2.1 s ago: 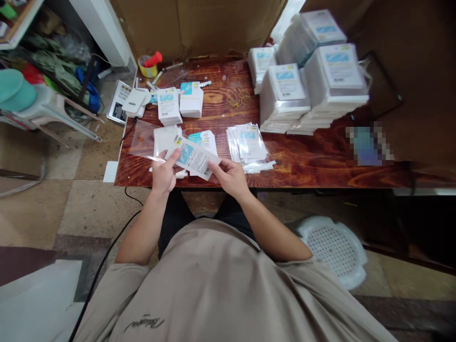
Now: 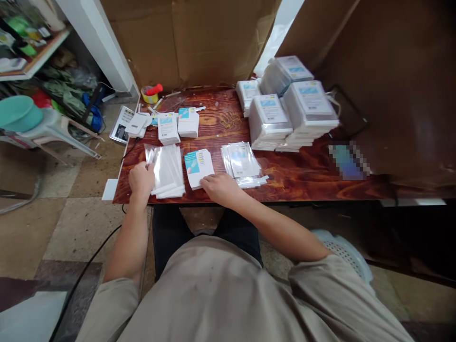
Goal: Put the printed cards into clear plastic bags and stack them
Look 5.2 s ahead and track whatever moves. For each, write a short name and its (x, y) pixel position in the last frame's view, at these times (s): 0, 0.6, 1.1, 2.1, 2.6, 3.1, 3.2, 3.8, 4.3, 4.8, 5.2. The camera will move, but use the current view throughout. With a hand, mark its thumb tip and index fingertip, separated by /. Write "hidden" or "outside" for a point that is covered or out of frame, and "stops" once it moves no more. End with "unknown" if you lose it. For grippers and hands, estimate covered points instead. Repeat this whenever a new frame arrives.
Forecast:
printed card: (201, 167) (209, 171) (180, 162) (160, 140) (164, 137) (170, 134) (171, 133) (187, 178) (179, 176) (187, 172) (241, 163)
clear plastic bag: (162, 167) (167, 167) (153, 165) (118, 158) (141, 159) (115, 161) (124, 162) (144, 163) (148, 163) (186, 174) (241, 163)
left hand: (152, 165)/(150, 167) (156, 160)/(157, 160) unknown
right hand: (205, 186)/(206, 188) (220, 175)/(218, 176) (196, 156)/(192, 158) (172, 141)/(170, 142) unknown

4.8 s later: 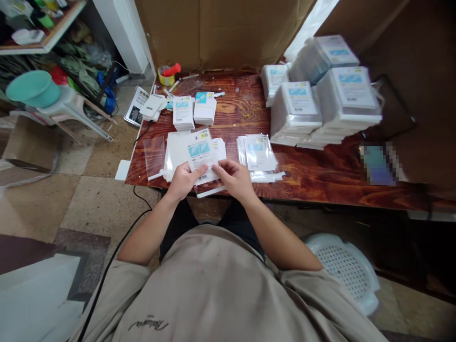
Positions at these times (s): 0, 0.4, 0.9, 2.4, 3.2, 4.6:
printed card: (203, 158) (259, 155) (262, 153) (262, 153) (262, 153) hidden
clear plastic bag: (202, 160) (259, 155) (262, 153) (262, 153) (262, 153) hidden
printed card: hidden (214, 159) (215, 155) (206, 166) (212, 162) (262, 150)
clear plastic bag: (155, 157) (155, 155) (150, 144) (176, 146) (214, 165) (262, 150)
left hand: (206, 162)/(204, 160) (157, 165)/(143, 161) (153, 161)/(146, 159) (193, 160)/(192, 160) (220, 170)/(217, 167) (172, 150)/(169, 147)
right hand: (216, 165)/(218, 163) (260, 160)/(269, 156) (213, 176)/(212, 177) (223, 171)/(226, 174) (224, 172)/(228, 166) (214, 177)/(218, 175)

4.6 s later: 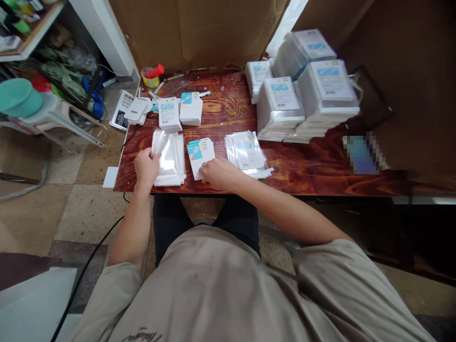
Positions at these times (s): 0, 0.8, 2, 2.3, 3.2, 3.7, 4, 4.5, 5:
printed card: (202, 157) (205, 154) (206, 162) (212, 166) (196, 163) (202, 156) (249, 145) (246, 152) (246, 152)
clear plastic bag: (164, 150) (145, 140) (156, 151) (152, 147) (180, 158) (202, 158) (249, 147) (246, 152) (246, 152)
left hand: (160, 153)/(157, 151) (156, 149)/(154, 149) (178, 152)/(173, 156) (176, 151)/(170, 156) (195, 162)/(190, 158) (207, 171)/(203, 168) (175, 156)/(165, 152) (159, 156)/(157, 161) (155, 151)/(155, 154)
right hand: (204, 179)/(207, 176) (203, 174)/(203, 178) (223, 162)/(230, 171) (228, 165)/(237, 173) (209, 170)/(216, 174) (218, 165)/(219, 166) (252, 153)/(256, 155) (204, 180)/(206, 173) (208, 177)/(208, 177)

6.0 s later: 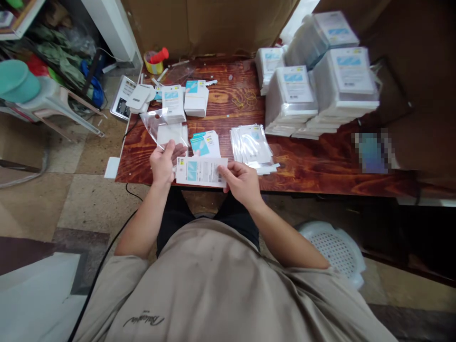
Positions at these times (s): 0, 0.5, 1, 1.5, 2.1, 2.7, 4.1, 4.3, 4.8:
printed card: (202, 171) (211, 158) (195, 157) (209, 152) (256, 144) stops
clear plastic bag: (161, 131) (155, 131) (171, 141) (210, 154) (256, 145) stops
printed card: hidden hidden hidden hidden (207, 150) (213, 164) (211, 157) (213, 156) (189, 153)
clear plastic bag: hidden hidden hidden (173, 144) (170, 147) (164, 133) (165, 125) (163, 129) (183, 149)
left hand: (173, 138)/(172, 144) (180, 146)/(177, 152) (190, 155)/(185, 153) (200, 162)/(194, 158) (162, 149)/(157, 154) (170, 134)/(166, 140) (181, 141)/(175, 147) (182, 145)/(178, 150) (197, 159)/(195, 157)
right hand: (222, 164)/(223, 173) (228, 158)/(228, 165) (210, 171)/(213, 180) (228, 160)/(228, 153) (213, 173)/(212, 167) (230, 163)/(235, 170) (234, 159)/(233, 164) (232, 158)/(232, 165) (210, 169)/(216, 169)

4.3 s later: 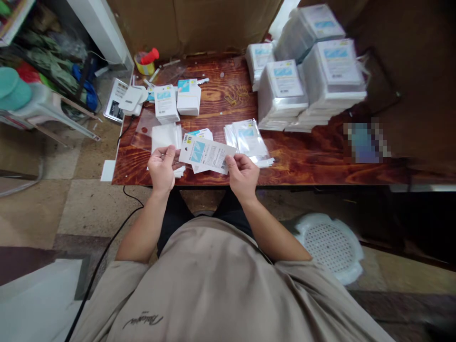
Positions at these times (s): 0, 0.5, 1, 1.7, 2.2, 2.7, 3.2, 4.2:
printed card: (207, 154) (183, 152) (189, 149) (248, 140) stops
clear plastic bag: (155, 130) (176, 149) (189, 151) (248, 142) stops
printed card: hidden hidden hidden (201, 148) (202, 148) (202, 148) (200, 171) (191, 163)
clear plastic bag: hidden hidden (166, 151) (163, 145) (157, 137) (150, 134) (150, 143) (188, 163)
left hand: (175, 144)/(172, 150) (190, 157)/(189, 156) (207, 173)/(202, 168) (159, 147)/(154, 151) (151, 135)/(153, 142) (152, 130)/(154, 136) (158, 132)/(160, 141) (194, 174)/(193, 164)
right hand: (225, 155)/(225, 161) (203, 166)/(210, 167) (205, 164)/(208, 167) (203, 172)/(203, 163) (207, 168)/(207, 168) (205, 169)/(207, 172) (216, 167)/(222, 172) (198, 189)/(207, 193)

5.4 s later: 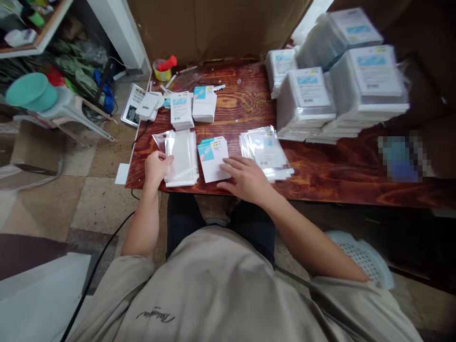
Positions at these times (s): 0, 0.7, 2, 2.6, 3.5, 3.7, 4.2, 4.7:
printed card: (215, 158) (223, 173) (218, 162) (265, 151) stops
clear plastic bag: (172, 154) (166, 140) (219, 164) (265, 152) stops
clear plastic bag: hidden hidden (183, 159) (182, 156) (165, 139) (165, 140) (167, 142) (161, 145)
left hand: (173, 157)/(168, 159) (176, 142)/(175, 148) (223, 180)/(219, 174) (179, 159)/(166, 154) (168, 142)/(170, 146) (168, 142)/(169, 147) (173, 148)/(170, 151) (164, 148)/(169, 152)
right hand: (221, 181)/(221, 168) (241, 174)/(243, 183) (227, 179)/(225, 173) (263, 156)/(271, 147) (227, 174)/(224, 176) (229, 169)/(225, 170) (196, 168)/(193, 168) (219, 186)/(219, 175)

